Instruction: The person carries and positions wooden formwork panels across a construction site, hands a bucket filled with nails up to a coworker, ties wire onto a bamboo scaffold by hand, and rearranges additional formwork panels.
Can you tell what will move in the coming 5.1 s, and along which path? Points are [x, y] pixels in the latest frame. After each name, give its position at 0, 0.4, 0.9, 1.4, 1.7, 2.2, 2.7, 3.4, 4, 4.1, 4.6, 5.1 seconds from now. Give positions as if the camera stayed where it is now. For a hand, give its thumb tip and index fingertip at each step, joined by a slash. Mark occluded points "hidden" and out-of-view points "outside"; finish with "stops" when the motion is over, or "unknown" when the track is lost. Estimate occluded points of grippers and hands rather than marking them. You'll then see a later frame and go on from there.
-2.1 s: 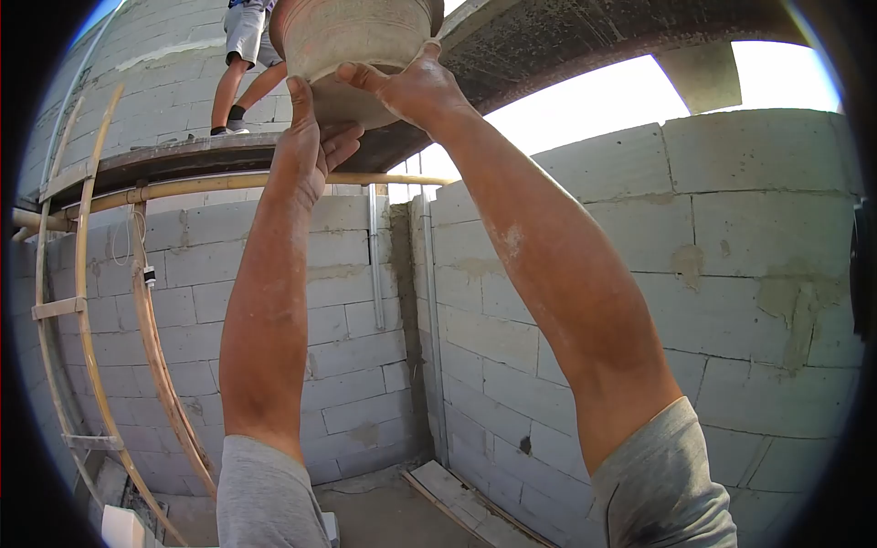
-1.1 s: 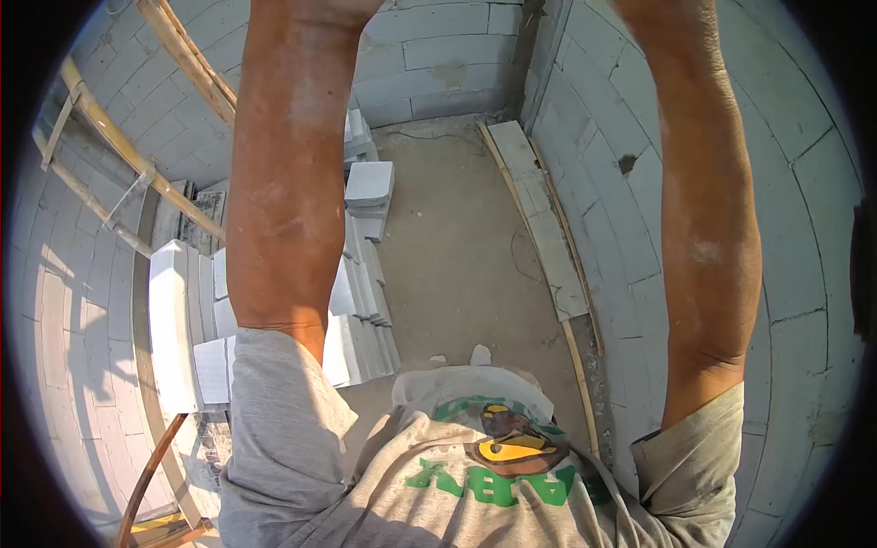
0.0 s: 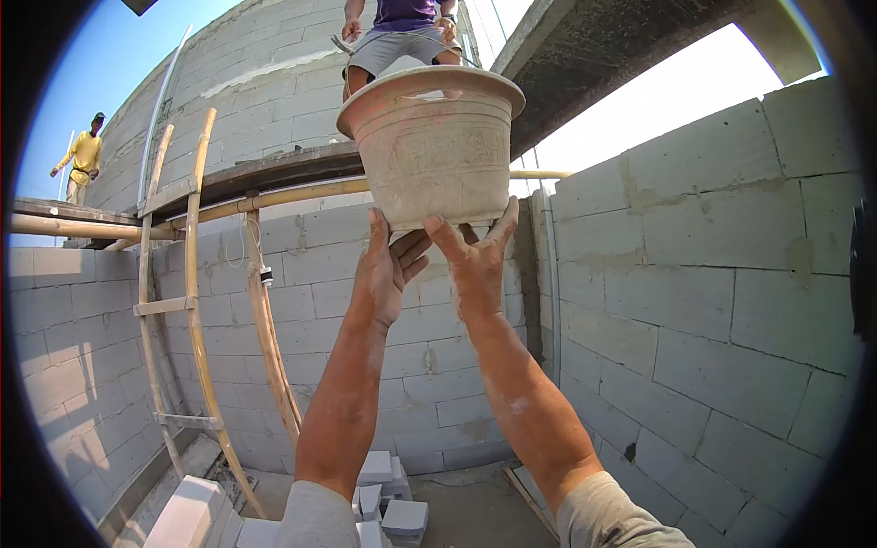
cement-stained plastic bucket: [433, 148] [431, 85] [430, 108] hidden hidden hidden hidden hidden hidden hidden hidden hidden
left hand: [371, 214]/[406, 218] [378, 141]/[393, 154] [358, 173]/[350, 172] unknown
right hand: [431, 225]/[506, 206] [430, 129]/[492, 145] [430, 105]/[469, 123] unknown

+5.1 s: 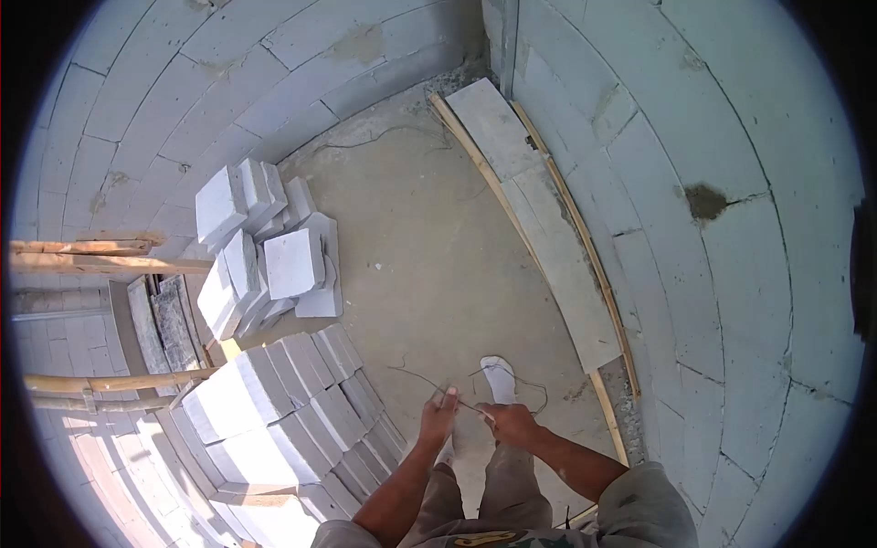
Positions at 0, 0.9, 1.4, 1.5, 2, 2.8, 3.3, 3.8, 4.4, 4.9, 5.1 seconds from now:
thin dark tie wire: [473, 406] outside hidden hidden hidden hidden hidden hidden hidden hidden hidden
right hand: [487, 418]/[486, 409] outside unknown

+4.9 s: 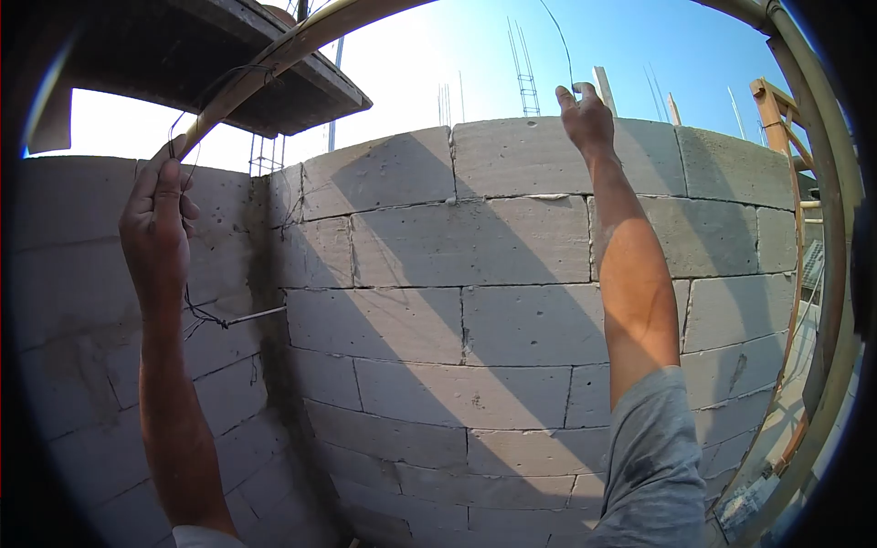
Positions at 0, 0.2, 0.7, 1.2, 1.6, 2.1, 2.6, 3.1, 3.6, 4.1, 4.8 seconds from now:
thin dark tie wire: [233, 73] [230, 88] [335, 167] [393, 338] [393, 338] hidden hidden hidden hidden hidden hidden
left hand: [167, 164]/[173, 145] [186, 176]/[192, 160] [334, 288]/[340, 277] [282, 426]/[291, 410] outside unknown
right hand: [562, 89]/[576, 90] [514, 128]/[513, 133] [330, 208]/[325, 217] [465, 340]/[532, 276] outside unknown

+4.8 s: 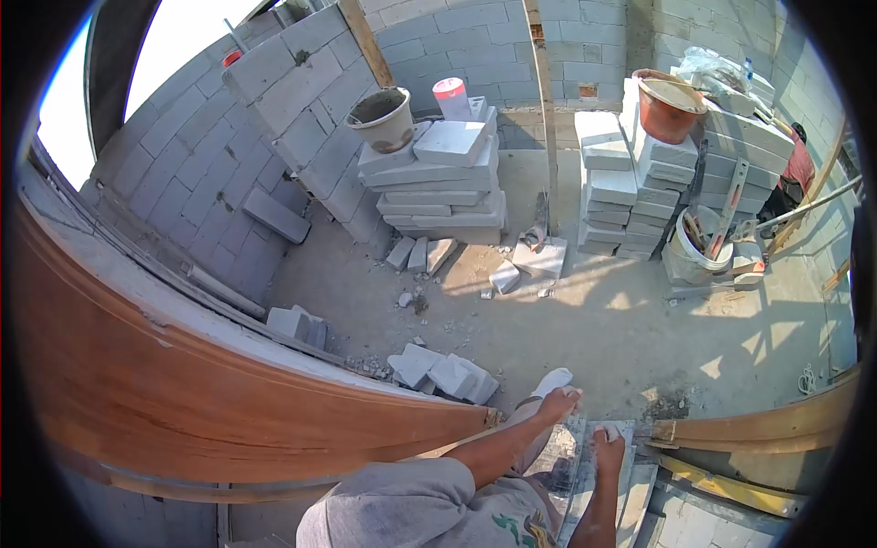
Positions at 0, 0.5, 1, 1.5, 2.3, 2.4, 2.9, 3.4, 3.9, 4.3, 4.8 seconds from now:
left hand: [581, 388]/[578, 397] [598, 251]/[597, 262] [654, 259]/[648, 270] [700, 237]/[694, 246] [732, 207]/[727, 217] [733, 219]/[727, 230] [749, 238]/[746, 244] [808, 273]/[803, 278] [813, 279]/[808, 283] [828, 258]/[823, 263] [816, 241]/[811, 247]
right hand: [599, 429]/[597, 428] [670, 241]/[669, 243] [707, 280]/[705, 286] [741, 266]/[739, 271] [760, 236]/[760, 246] [760, 251]/[759, 262] [779, 292]/[774, 300] [820, 321]/[816, 329] [827, 320]/[823, 324] [845, 289]/[842, 296] [833, 281]/[831, 286]

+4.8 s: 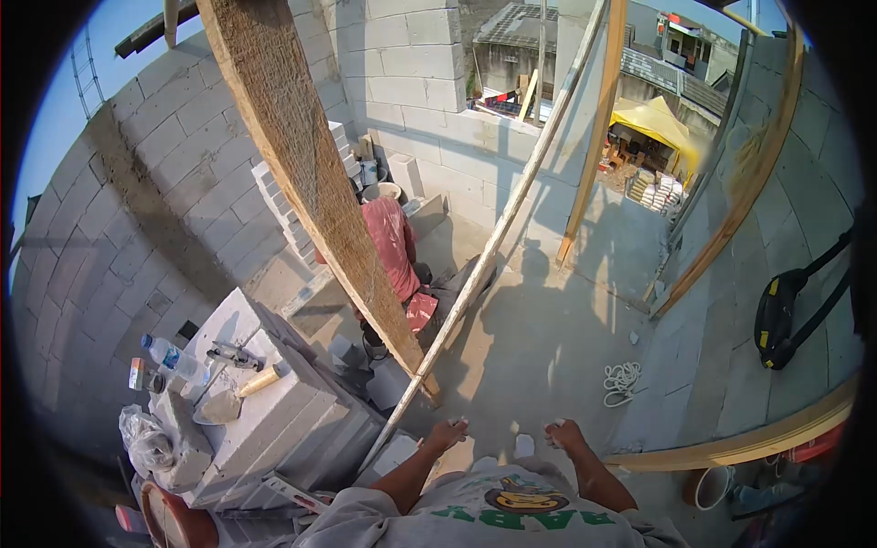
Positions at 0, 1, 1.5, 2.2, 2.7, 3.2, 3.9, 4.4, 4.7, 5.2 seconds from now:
left hand: [465, 421]/[466, 427] [486, 416]/[484, 421] outside outside outside [666, 536]/[657, 535] outside outside outside outside
right hand: [545, 428]/[547, 431] [555, 374]/[555, 379] [431, 470]/[434, 468] outside outside outside outside outside outside outside

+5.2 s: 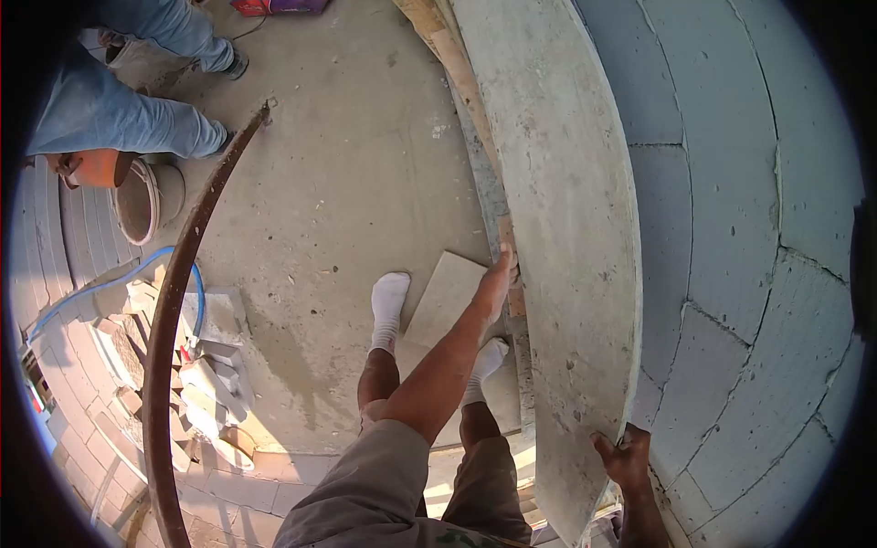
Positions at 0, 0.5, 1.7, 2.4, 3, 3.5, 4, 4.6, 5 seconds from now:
tan plywood board: [459, 82] [523, 134] stops
wide gray formwork panel: [569, 233] [541, 160] [553, 216] [676, 230] [648, 230] stops
long cement-coated formwork plank: [488, 199] [488, 199] [491, 227] [525, 251] [518, 268] [527, 241] [480, 240] [448, 259] [444, 293]
small narrow wooden slat: [513, 271] [513, 271] [513, 271] [551, 325] hidden hidden [536, 372] stops
left hand: [504, 246]/[517, 253] [410, 271]/[420, 275] [497, 249]/[501, 257] [531, 298]/[509, 306] [562, 364]/[538, 367] [555, 210]/[512, 200] [512, 297]/[494, 292] [468, 297]/[456, 286] [450, 340]/[446, 324]
right hand: [599, 435]/[604, 423] [573, 386]/[588, 385] [574, 394]/[583, 394] [627, 417]/[648, 406] [561, 409]/[545, 416] [578, 417]/[561, 441] [546, 455]/[534, 477] [515, 463]/[505, 480] [515, 479]/[511, 488]

